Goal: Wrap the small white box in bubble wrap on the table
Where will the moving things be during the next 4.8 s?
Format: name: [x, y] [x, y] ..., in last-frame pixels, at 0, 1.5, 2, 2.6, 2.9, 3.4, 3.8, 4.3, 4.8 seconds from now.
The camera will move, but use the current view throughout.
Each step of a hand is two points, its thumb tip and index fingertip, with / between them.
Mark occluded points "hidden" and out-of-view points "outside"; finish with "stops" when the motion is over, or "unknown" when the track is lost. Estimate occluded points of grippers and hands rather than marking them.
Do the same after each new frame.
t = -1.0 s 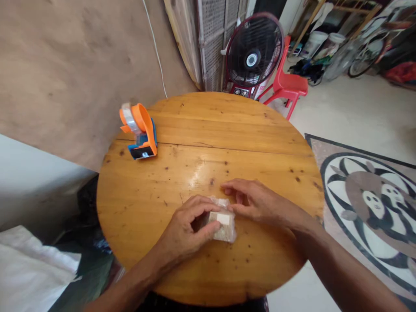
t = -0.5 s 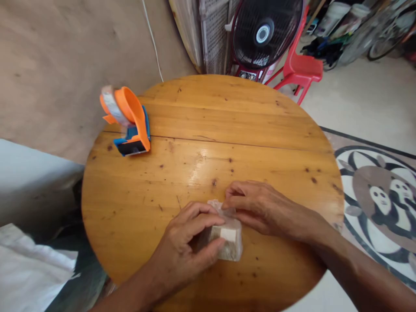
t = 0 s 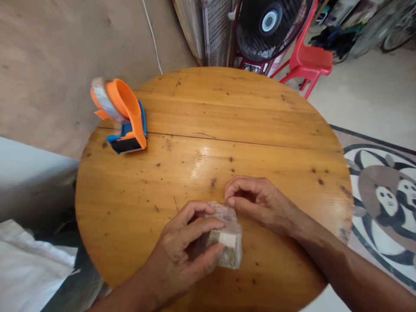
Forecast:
small white box in bubble wrap: [225, 240] [224, 246] [223, 252] [224, 252] [225, 254] [225, 255] [225, 249] [224, 242] [224, 246]
left hand: [217, 240]/[228, 228] [219, 237]/[224, 212] [218, 239]/[226, 226] [213, 245]/[225, 227] [213, 245]/[226, 226] [214, 246]/[225, 225] [215, 246]/[225, 225] [205, 262]/[210, 214] [191, 271]/[200, 224]
right hand: [230, 202]/[230, 206] [235, 227]/[231, 232] [238, 240]/[227, 248] [243, 243]/[230, 252] [247, 251]/[230, 256] [248, 253]/[222, 245] [258, 254]/[237, 231] [234, 258]/[238, 217] [246, 266]/[252, 222]

